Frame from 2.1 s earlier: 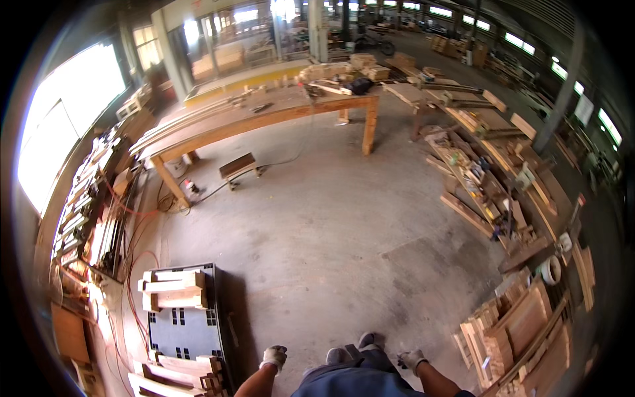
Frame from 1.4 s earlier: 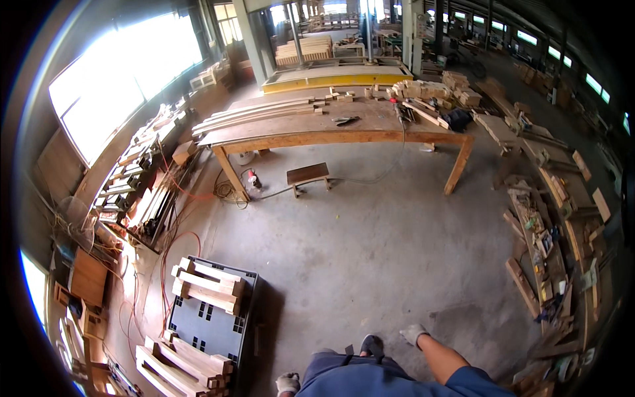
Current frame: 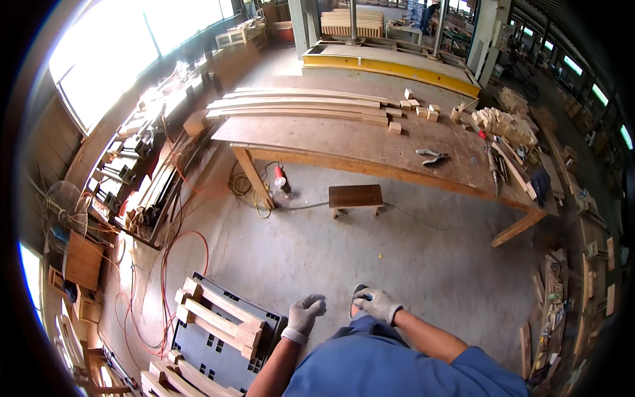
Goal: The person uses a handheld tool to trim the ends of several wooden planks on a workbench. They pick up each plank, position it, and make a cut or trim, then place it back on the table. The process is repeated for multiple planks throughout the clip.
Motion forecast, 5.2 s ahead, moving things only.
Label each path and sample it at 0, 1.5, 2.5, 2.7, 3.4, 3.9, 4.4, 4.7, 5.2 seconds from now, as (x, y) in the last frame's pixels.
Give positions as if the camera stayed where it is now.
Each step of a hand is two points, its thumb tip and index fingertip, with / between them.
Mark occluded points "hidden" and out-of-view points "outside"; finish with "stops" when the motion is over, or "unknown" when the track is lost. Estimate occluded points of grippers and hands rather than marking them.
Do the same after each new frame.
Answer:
long wooden plank with notched ends: (298, 113) (298, 113) (298, 113) (298, 113) (298, 113) (298, 113) (317, 122) (315, 121) (310, 129)
pliers with grey handles: (434, 157) (434, 157) (434, 157) (434, 157) (434, 157) (434, 157) (441, 162) (420, 160) (367, 123)
small wooden block: (395, 128) (395, 128) (395, 128) (395, 128) (395, 128) (413, 124) (429, 124) stops
left hand: (320, 301)/(323, 299) (298, 140)/(309, 153) (344, 145)/(345, 153) (343, 130)/(348, 137) (338, 128)/(339, 133) (328, 139)/(331, 144) (325, 131)/(324, 123) (322, 134)/(321, 124) (328, 143)/(326, 138)
right hand: (356, 301)/(355, 299) (300, 139)/(304, 136) (349, 143)/(350, 143) (345, 126)/(348, 128) (357, 142)/(358, 145) (394, 141)/(402, 142) (427, 178)/(446, 179) (406, 181)/(423, 183) (373, 149)/(369, 147)

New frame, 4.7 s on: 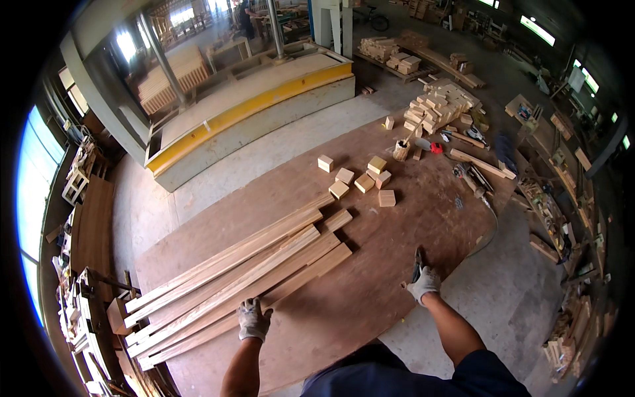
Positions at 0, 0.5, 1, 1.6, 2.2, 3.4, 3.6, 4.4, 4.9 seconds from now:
long wooden plank with notched ends: (251, 308) (269, 333) (283, 337) (292, 341) (293, 341) (284, 340) (269, 346) (254, 353) (257, 352)
pliers with grey handles: (419, 264) (386, 342) (379, 345) (373, 336) (370, 334) (394, 334) (399, 336) (376, 326) (375, 326)
left hand: (272, 311)/(258, 299) (296, 325)/(284, 315) (310, 333)/(301, 324) (317, 335)/(313, 329) (320, 337)/(312, 329) (306, 339)/(310, 330) (284, 344)/(286, 335) (307, 340)/(306, 330) (307, 340)/(306, 329)
right hand: (409, 285)/(424, 271) (405, 346)/(388, 338) (379, 360)/(374, 354) (375, 343)/(365, 343) (371, 337)/(358, 336) (396, 341)/(399, 337) (397, 344)/(394, 346) (378, 338)/(386, 335) (375, 340)/(382, 339)

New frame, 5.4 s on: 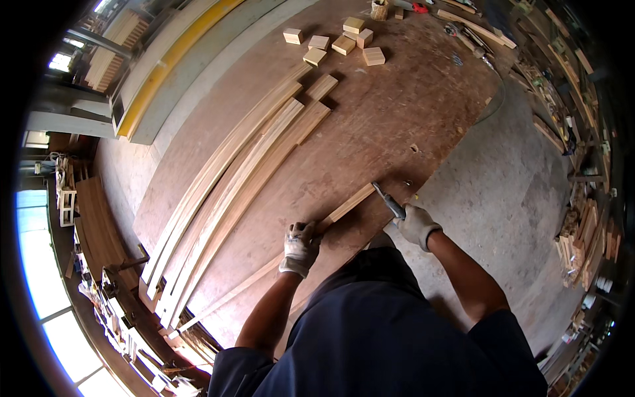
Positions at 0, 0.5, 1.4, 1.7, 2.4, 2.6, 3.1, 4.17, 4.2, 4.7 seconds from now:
long wooden plank with notched ends: (272, 265) (272, 266) (270, 263) (293, 239) (355, 207) (351, 203) (144, 154) (299, 246) stops
pliers with grey handles: (391, 203) (385, 211) (417, 206) (428, 201) (433, 254) (432, 252) (424, 245) (424, 237) (424, 236) (390, 205)
left hand: (319, 235)/(316, 222) (321, 234)/(317, 223) (250, 287)/(243, 279) (276, 263)/(269, 256) (326, 239)/(322, 232) (329, 233)/(321, 231) (148, 179)/(164, 133) (274, 253)/(287, 263) (273, 253)/(286, 264) (333, 219)/(322, 205)
right hand: (396, 220)/(404, 216) (384, 221)/(373, 228) (417, 211)/(412, 218) (425, 210)/(419, 216) (425, 259)/(425, 263) (424, 258)/(425, 262) (417, 250)/(416, 255) (420, 247)/(419, 252) (419, 247)/(419, 251) (391, 220)/(385, 225)

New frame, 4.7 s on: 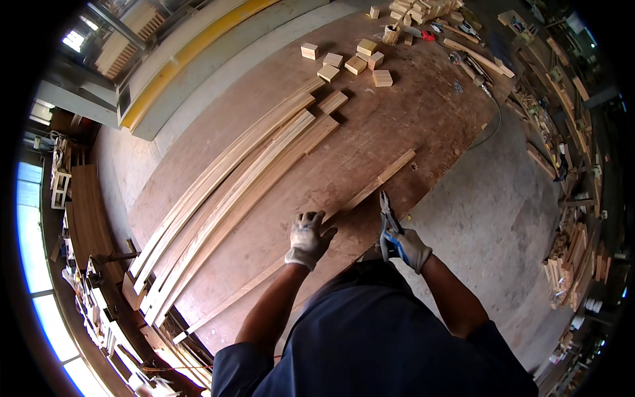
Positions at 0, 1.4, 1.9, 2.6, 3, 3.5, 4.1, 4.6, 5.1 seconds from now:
long wooden plank with notched ends: (296, 250) (298, 252) (298, 253) (299, 252) (300, 251) (298, 254) (283, 261) (269, 273) (273, 270)
pliers with grey handles: (388, 218) (391, 207) (394, 207) (398, 205) (397, 203) (399, 202) (412, 221) (404, 222) (392, 207)
left hand: (333, 228)/(324, 214) (333, 231)/(331, 216) (332, 232)/(331, 216) (333, 231)/(332, 216) (333, 231)/(332, 216) (332, 232)/(331, 216) (312, 246)/(308, 238) (322, 244)/(317, 234) (324, 237)/(323, 223)
right hand: (388, 232)/(382, 237) (390, 221)/(397, 225) (395, 217)/(397, 225) (399, 213)/(398, 227) (401, 210)/(397, 228) (407, 215)/(415, 209) (410, 235)/(410, 241) (403, 238)/(406, 241) (396, 219)/(405, 219)

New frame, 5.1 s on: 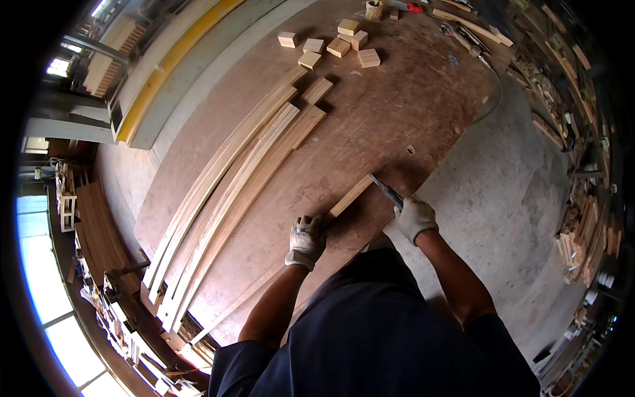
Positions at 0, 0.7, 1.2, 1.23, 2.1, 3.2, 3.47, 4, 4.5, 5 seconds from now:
long wooden plank with notched ends: (275, 269) (277, 267) (280, 266) (279, 266) (280, 264) (319, 175) (308, 179) (350, 201) (356, 237) (350, 208)
pliers with grey handles: (391, 195) (392, 194) (384, 208) (384, 208) (437, 222) (430, 256) (428, 260) (426, 248) (427, 259) (425, 257)
left hand: (324, 231)/(321, 217) (325, 231)/(324, 216) (327, 232)/(323, 217) (327, 232)/(323, 218) (259, 290)/(257, 286) (307, 202)/(301, 194) (304, 202)/(299, 194) (337, 227)/(334, 213) (331, 260)/(331, 250) (340, 222)/(337, 217)
right hand: (396, 207)/(405, 206) (397, 209)/(406, 211) (386, 209)/(373, 222) (387, 209)/(374, 221) (431, 230)/(429, 237) (422, 264)/(424, 267) (420, 266)/(421, 271) (419, 257)/(420, 261) (419, 266)/(420, 271) (417, 264)/(417, 270)

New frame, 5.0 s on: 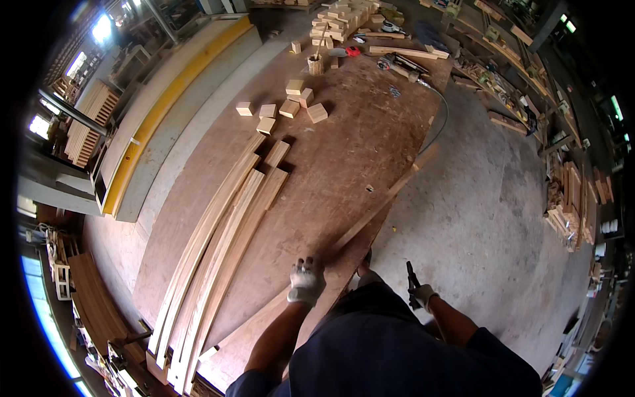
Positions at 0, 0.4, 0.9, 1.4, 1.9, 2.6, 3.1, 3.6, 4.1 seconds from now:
long wooden plank with notched ends: (327, 253) (303, 221) (321, 249) (310, 247) (276, 301) (292, 228) (280, 278) (286, 248) (290, 221)
left hand: (322, 268)/(318, 264) (306, 227)/(302, 221) (315, 263)/(313, 258) (302, 265)/(298, 260) (265, 337)/(259, 330) (291, 237)/(288, 233) (268, 312)/(263, 303) (280, 268)/(276, 261) (286, 242)/(282, 237)

